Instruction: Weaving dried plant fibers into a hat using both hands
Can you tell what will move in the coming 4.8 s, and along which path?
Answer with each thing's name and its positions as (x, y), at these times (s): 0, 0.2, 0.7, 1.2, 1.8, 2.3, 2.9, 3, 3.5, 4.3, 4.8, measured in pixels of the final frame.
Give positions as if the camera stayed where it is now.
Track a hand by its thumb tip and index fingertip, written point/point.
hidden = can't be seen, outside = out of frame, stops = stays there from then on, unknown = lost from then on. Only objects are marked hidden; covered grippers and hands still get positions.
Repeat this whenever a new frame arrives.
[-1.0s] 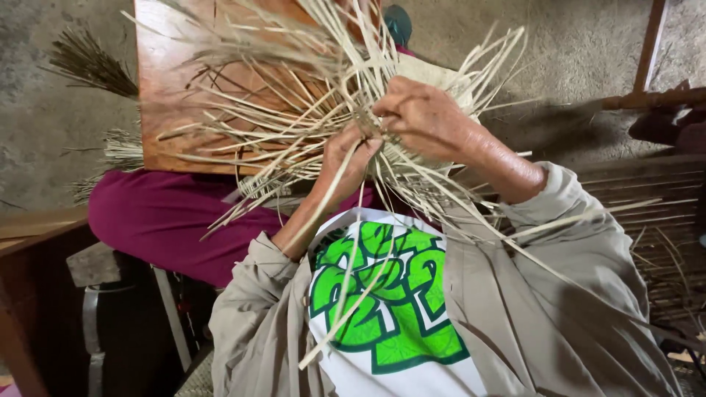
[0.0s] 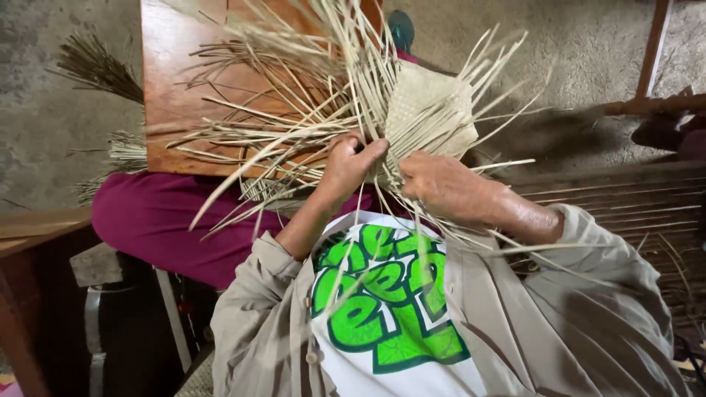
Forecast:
left hand: (392, 148)/(390, 149) (390, 149)/(386, 148) (381, 138)/(373, 137) (394, 140)/(382, 147) (367, 153)/(363, 153) (372, 170)/(371, 168) (376, 160)/(374, 152) (375, 160)/(373, 153) (378, 159)/(376, 151) (379, 156)/(378, 147) (372, 150)/(375, 146)
right hand: (408, 193)/(419, 199) (406, 191)/(414, 195) (381, 146)/(376, 135) (357, 196)/(344, 171) (395, 140)/(393, 124) (381, 142)/(386, 139) (389, 166)/(393, 149) (383, 168)/(390, 147) (366, 160)/(369, 155) (373, 140)/(379, 138) (386, 129)/(402, 136)

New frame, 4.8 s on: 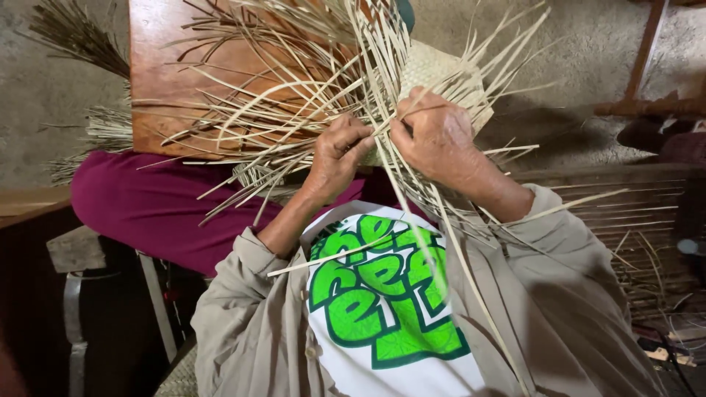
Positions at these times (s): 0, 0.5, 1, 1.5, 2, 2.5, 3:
right hand: (390, 119)/(405, 127) (426, 67)/(437, 68) (372, 141)/(379, 136) (380, 130)/(390, 128) (383, 130)/(383, 128) (365, 132)/(375, 124) (382, 171)/(388, 170)

